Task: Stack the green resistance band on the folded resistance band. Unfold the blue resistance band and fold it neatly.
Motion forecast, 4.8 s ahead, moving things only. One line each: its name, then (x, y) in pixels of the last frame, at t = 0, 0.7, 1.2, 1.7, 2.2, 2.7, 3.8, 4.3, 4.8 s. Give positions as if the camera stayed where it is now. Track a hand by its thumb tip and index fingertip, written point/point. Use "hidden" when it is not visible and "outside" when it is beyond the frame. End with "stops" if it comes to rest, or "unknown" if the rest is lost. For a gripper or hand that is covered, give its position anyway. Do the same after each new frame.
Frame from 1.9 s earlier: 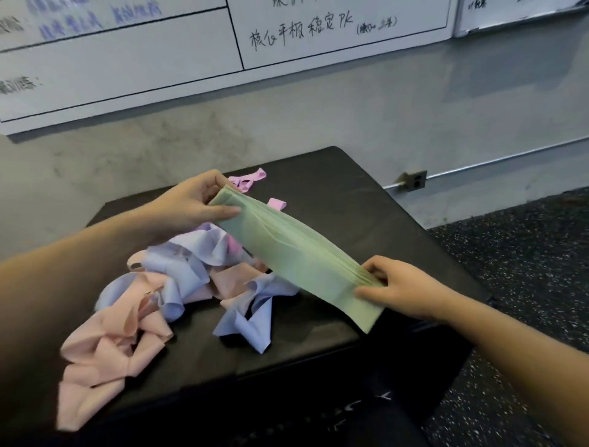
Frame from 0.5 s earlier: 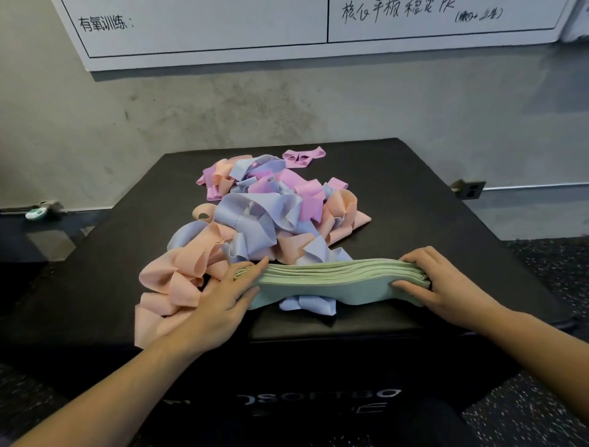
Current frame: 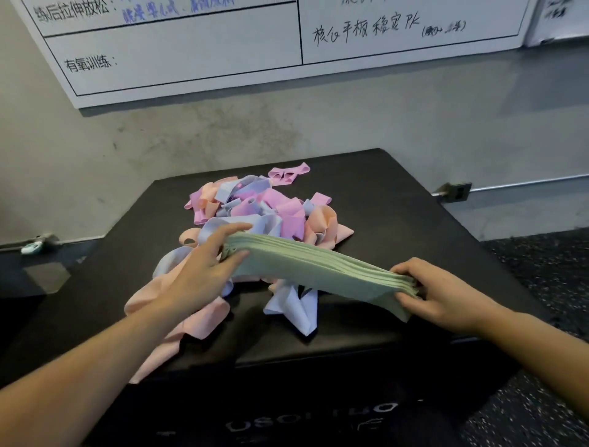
stack of green resistance bands: (318, 267) (390, 201) (399, 195) (399, 203) (402, 193) (398, 202) stops
blue resistance band: (294, 304) (294, 304) (294, 304) (294, 304) (294, 304) (294, 304) (338, 248) (336, 256) (303, 268)
left hand: (248, 249)/(252, 228) (362, 145)/(360, 137) (383, 157)/(384, 149) (378, 163)/(372, 153) (364, 195)/(370, 189) (348, 261)/(352, 236) (269, 247)/(274, 240) (318, 232)/(309, 216) (288, 253)/(285, 243)
right hand: (395, 298)/(387, 281) (426, 234)/(414, 212) (423, 217)/(418, 199) (422, 209)/(411, 212) (418, 211)/(415, 202) (406, 242)/(403, 224) (343, 255)/(342, 238) (338, 266)/(337, 237) (326, 265)/(330, 241)

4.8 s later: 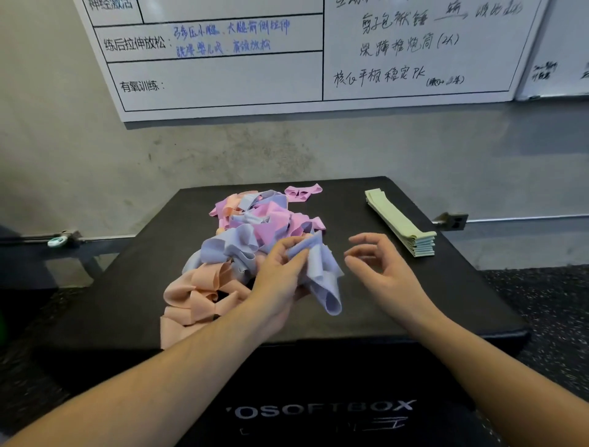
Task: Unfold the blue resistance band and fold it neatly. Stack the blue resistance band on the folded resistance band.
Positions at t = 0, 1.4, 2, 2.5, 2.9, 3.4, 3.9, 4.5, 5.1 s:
blue resistance band: (319, 269) (351, 222) (393, 300) (370, 272) (346, 256) (357, 260) (359, 266) (362, 285) (370, 280)
left hand: (312, 251)/(311, 244) (315, 228)/(309, 209) (403, 214)/(396, 199) (340, 190)/(359, 201) (312, 206)/(323, 205) (331, 217)/(331, 210) (348, 229)/(343, 223) (344, 244)/(340, 230) (346, 268)/(353, 267)
right hand: (344, 261)/(348, 243) (400, 173)/(384, 165) (379, 160)/(359, 147) (360, 269)/(366, 239) (387, 316)/(382, 283) (418, 337)/(391, 317) (392, 319)/(383, 314) (383, 327)/(379, 320) (386, 309)/(378, 298)

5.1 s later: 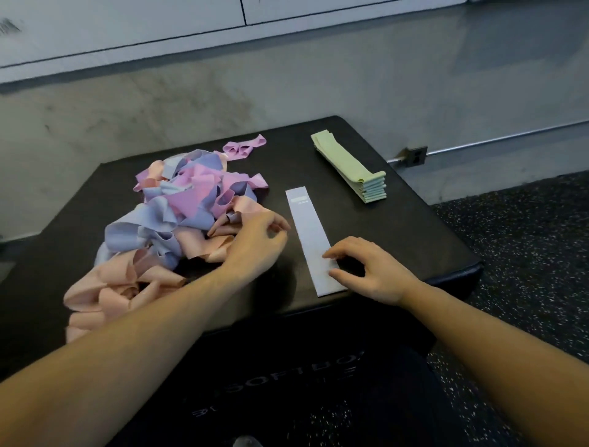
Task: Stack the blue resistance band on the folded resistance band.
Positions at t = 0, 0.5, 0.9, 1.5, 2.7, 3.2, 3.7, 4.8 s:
blue resistance band: (313, 240) (287, 220) stops
blue resistance band: (147, 226) (147, 226) (147, 226) (162, 234) (210, 257) (220, 268) (222, 277) (202, 273)
left hand: (284, 230)/(290, 228) (185, 286)/(193, 278) (145, 275)/(134, 258) (143, 275)/(133, 260) (120, 242)/(147, 229) (204, 247)/(205, 238) (188, 255)/(201, 251) (145, 252)/(149, 233)
right hand: (329, 270)/(322, 258) (285, 261)/(272, 247) (195, 266)/(175, 249) (171, 244)/(168, 240) (174, 235)/(178, 219) (181, 226)/(167, 243) (201, 297)/(206, 265) (181, 328)/(183, 287)

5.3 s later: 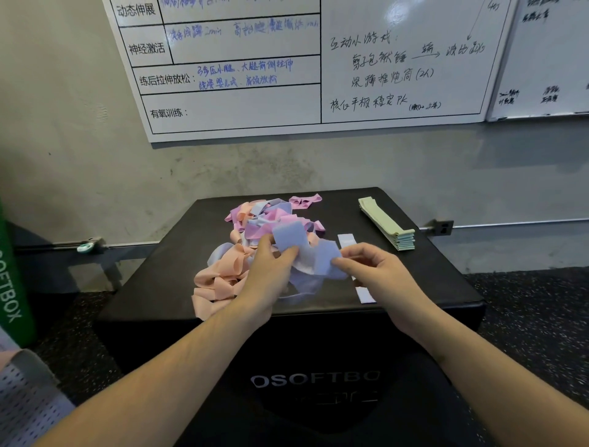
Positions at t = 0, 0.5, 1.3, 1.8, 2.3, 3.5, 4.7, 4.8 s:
blue resistance band: (306, 261) (336, 280) (337, 283) (369, 283) (368, 305) (370, 259) (358, 259) (357, 263)
left hand: (294, 241)/(286, 233) (320, 244)/(322, 245) (357, 246)/(348, 215) (347, 220)/(351, 227) (365, 233)/(350, 229) (355, 218)/(359, 211) (347, 226)/(342, 220) (346, 230)/(341, 224)
right hand: (334, 261)/(334, 263) (349, 234)/(345, 241) (351, 243)/(355, 240) (372, 238)/(371, 232) (373, 225)/(365, 227) (371, 270)/(374, 260) (372, 293)/(366, 292) (371, 297)/(365, 296)

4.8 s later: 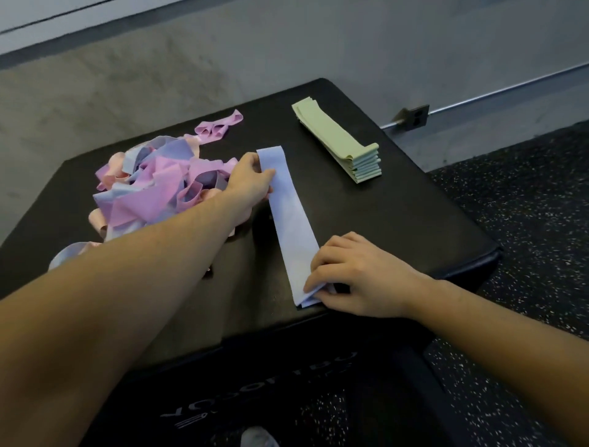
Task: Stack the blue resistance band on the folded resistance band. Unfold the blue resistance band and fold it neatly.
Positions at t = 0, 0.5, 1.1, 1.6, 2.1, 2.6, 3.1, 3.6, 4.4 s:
blue resistance band: (69, 254) (69, 254) (69, 254) (69, 254) (138, 272) (130, 242) (159, 255) (182, 248) (154, 243)
left hand: (271, 167)/(262, 157) (270, 177)/(262, 164) (189, 229)/(193, 222) (97, 298)/(97, 266) (72, 291)/(82, 294) (50, 294)/(57, 267) (60, 303)/(88, 281) (69, 290)/(82, 273) (22, 284)/(32, 239)
right hand: (315, 294)/(307, 291) (314, 294)/(309, 281) (296, 250)/(283, 246) (150, 280)/(129, 276) (111, 293)/(105, 274) (109, 235)/(93, 234) (91, 240)/(111, 246) (170, 252)/(162, 257) (77, 302)/(128, 271)

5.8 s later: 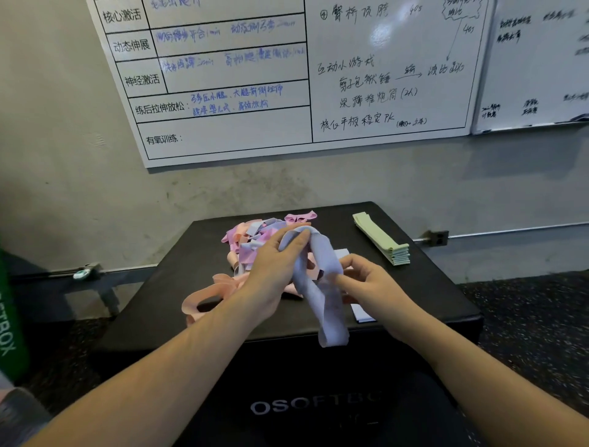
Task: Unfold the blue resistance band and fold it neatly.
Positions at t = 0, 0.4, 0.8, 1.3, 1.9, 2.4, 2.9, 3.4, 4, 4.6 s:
blue resistance band: (322, 281) (340, 294) (344, 290) (343, 293) (329, 290) (339, 313) (363, 318) (393, 329) (376, 312) (364, 272)
left hand: (305, 233)/(311, 226) (305, 237)/(312, 246) (296, 232)/(308, 241) (313, 234)/(319, 245) (291, 220)/(297, 226) (293, 256)/(297, 257) (335, 283)/(332, 286) (368, 267)/(374, 253) (369, 265)/(374, 256) (337, 237)/(335, 228)
right hand: (327, 278)/(327, 279) (360, 252)/(352, 262) (370, 283)/(362, 263) (358, 275)/(358, 265) (363, 314)/(365, 320) (384, 278)/(385, 281) (386, 272)/(386, 272) (392, 252)/(375, 260) (394, 254)/(389, 233) (391, 311)/(383, 293)

